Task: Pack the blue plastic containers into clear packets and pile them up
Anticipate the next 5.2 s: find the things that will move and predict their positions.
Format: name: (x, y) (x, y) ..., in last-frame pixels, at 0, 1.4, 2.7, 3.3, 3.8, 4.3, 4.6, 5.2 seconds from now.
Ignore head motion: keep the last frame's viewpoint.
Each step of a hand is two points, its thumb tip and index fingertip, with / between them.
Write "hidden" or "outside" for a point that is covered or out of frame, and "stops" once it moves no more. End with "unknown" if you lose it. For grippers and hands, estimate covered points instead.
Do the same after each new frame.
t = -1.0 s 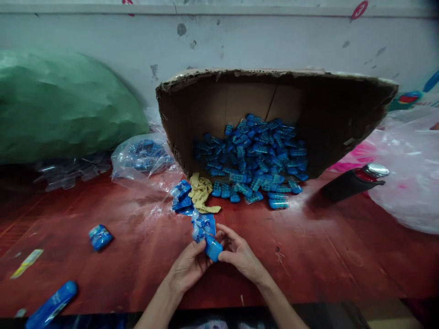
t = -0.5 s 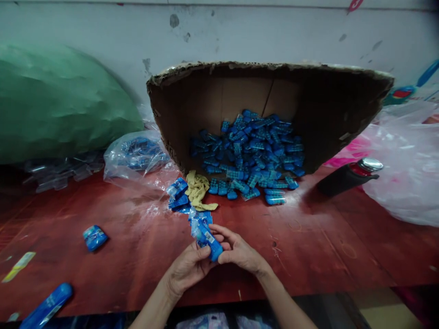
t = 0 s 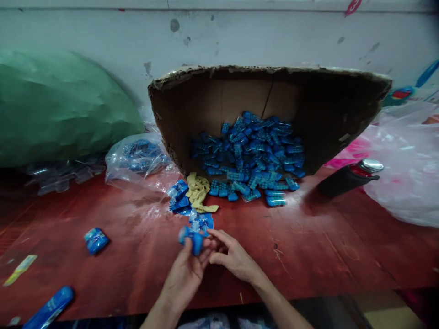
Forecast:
blue plastic container in printed packet: (193, 239) (121, 232) stops
blue plastic container: (276, 201) (276, 201) (276, 201) (233, 221) (223, 242) (221, 246) (220, 244) (217, 245)
clear packet with blue print: (202, 222) (203, 227) (210, 247) (205, 236) (202, 234) (201, 239) (201, 238) (204, 239)
left hand: (188, 238)/(196, 237) (209, 229)/(208, 233) (209, 241)/(210, 247) (202, 240)/(204, 246) (199, 237)/(201, 242) (195, 237)/(198, 240) (196, 236)/(198, 239) (202, 237)/(202, 235)
right hand: (211, 256)/(207, 231) (212, 224)/(213, 234) (221, 234)/(219, 220) (232, 223)/(233, 213) (226, 239)/(221, 230) (224, 246)/(216, 237) (224, 246)/(216, 237) (220, 243)/(218, 237)

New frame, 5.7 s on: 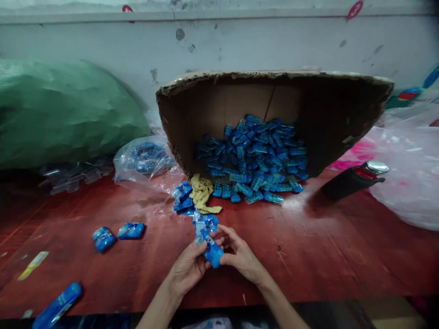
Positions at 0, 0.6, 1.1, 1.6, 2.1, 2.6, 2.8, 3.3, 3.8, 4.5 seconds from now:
blue plastic container: (212, 250) (214, 251) (138, 245) (121, 254) stops
blue plastic container: hidden hidden hidden hidden hidden hidden hidden (232, 218) (227, 237) (220, 254)
clear packet with blue print: (206, 221) (206, 221) (206, 227) (206, 228) (208, 230) (208, 233) (208, 233) (207, 234) (204, 238) (199, 249)
left hand: (208, 242)/(213, 235) (213, 244)/(217, 241) (143, 250)/(156, 242) (206, 236)/(204, 233) (212, 233)/(211, 237) unknown
right hand: (219, 260)/(216, 228) (220, 256)/(216, 238) (217, 232)/(214, 224) (215, 234)/(213, 240) (216, 231)/(218, 238) (218, 225)/(220, 240) (217, 193)/(216, 193) (232, 225)/(229, 220) (229, 237)/(231, 230) (224, 255)/(220, 249)

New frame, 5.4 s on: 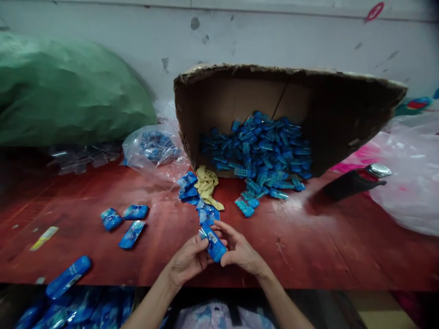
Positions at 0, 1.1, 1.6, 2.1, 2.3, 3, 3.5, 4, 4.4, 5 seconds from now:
blue plastic container: (214, 244) (147, 223) stops
blue plastic container: (244, 207) (244, 207) (244, 207) (244, 207) (244, 207) (235, 220) (227, 232) (216, 235) (221, 240) (217, 230)
clear packet with blue print: (209, 215) (207, 213) (210, 218) (208, 227) (211, 225) (210, 224) (210, 227) (207, 227) (213, 228) hidden
left hand: (210, 239)/(217, 232) (183, 238)/(185, 233) (209, 223)/(207, 224) (214, 225)/(212, 229) (215, 223)/(215, 230) (208, 228)/(209, 233) (207, 227)/(209, 232) (211, 225)/(213, 227) (215, 232)/(221, 228) (224, 236)/(229, 237)
right hand: (219, 269)/(214, 222) (216, 217)/(214, 219) (219, 227)/(215, 232) (215, 225)/(219, 234) (219, 223)/(221, 234) (235, 224)/(232, 217) (228, 241)/(224, 233) (219, 244)/(212, 235) (224, 256)/(220, 218) (223, 242)/(218, 223)

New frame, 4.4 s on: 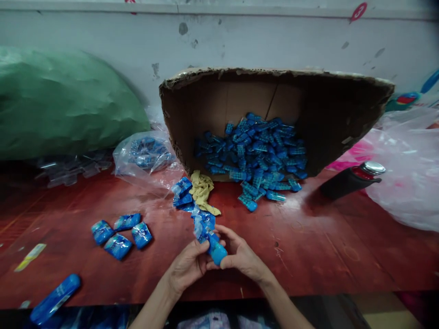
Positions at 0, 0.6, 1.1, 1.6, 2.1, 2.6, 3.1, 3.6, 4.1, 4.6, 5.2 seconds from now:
blue plastic container: (216, 249) (212, 239) (147, 223) stops
blue plastic container: (248, 202) (248, 202) (248, 202) (248, 202) (248, 202) (248, 202) (246, 201) (236, 202) (223, 234) (219, 235) (220, 238)
clear packet with blue print: hidden (205, 220) (203, 222) (202, 224) (203, 229) (207, 228) (213, 231) (207, 233) (203, 231) stops
clear packet with blue print: hidden hidden hidden hidden (212, 225) (214, 221) (221, 224) stops
left hand: (210, 242)/(216, 236) (219, 245)/(224, 246) (154, 241)/(163, 234) (205, 230)/(202, 231) (205, 228)/(205, 231) (214, 225)/(212, 227) (212, 232)/(210, 237) (206, 235)/(205, 238) (203, 231)/(203, 234) stops
right hand: (219, 268)/(215, 226) (219, 252)/(213, 232) (211, 230)/(209, 225) (211, 228)/(209, 233) (212, 229)/(209, 221) (214, 223)/(212, 231) (240, 211)/(238, 211) (236, 207)/(236, 201) (225, 238)/(221, 231) stops

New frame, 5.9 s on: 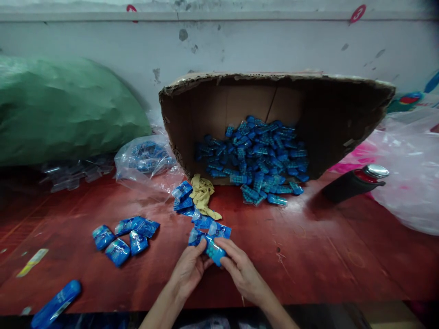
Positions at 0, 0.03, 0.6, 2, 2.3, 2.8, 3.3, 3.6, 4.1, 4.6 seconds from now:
blue plastic container: (214, 251) (215, 251) (212, 252) (216, 251) (215, 251) (213, 249) (211, 249) (210, 254) (203, 259) (201, 263)
clear packet with blue print: (200, 240) (200, 241) (199, 241) (213, 247) hidden hidden hidden hidden hidden hidden
left hand: (208, 239)/(211, 241) (208, 240)/(211, 240) (209, 241)/(212, 241) (219, 252)/(224, 253) (219, 248)/(225, 248) (215, 249)/(221, 243) (211, 246)/(225, 251) (205, 244)/(207, 247) (194, 243)/(196, 260) (200, 252)/(202, 253)
right hand: (220, 259)/(212, 242) (221, 259)/(213, 241) (219, 258)/(213, 248) (222, 268)/(216, 242) (220, 263)/(216, 236) (218, 263)/(220, 230) (222, 253)/(222, 234) (218, 255)/(218, 239) (207, 269)/(210, 244) (204, 278)/(210, 248)

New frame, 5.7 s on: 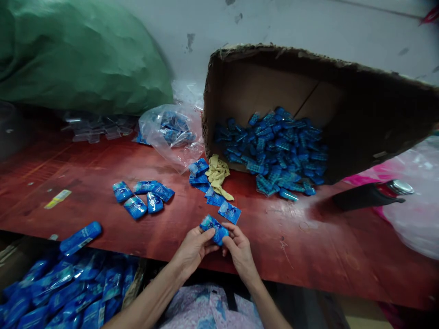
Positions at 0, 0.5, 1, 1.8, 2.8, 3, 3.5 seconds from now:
blue plastic container: (215, 230) (213, 237) (214, 233) (215, 234) (210, 230) (163, 210) (139, 213)
left hand: (216, 229)/(218, 229) (207, 219)/(208, 228) (207, 217)/(207, 219) (216, 230)/(218, 234) (210, 230)/(213, 231) (161, 214)/(161, 211) (199, 193)/(196, 180)
right hand: (223, 235)/(221, 226) (218, 240)/(218, 230) (220, 240)/(219, 231) (220, 244)/(218, 229) (213, 244)/(211, 234) (227, 232)/(224, 221) (220, 220)/(214, 206)

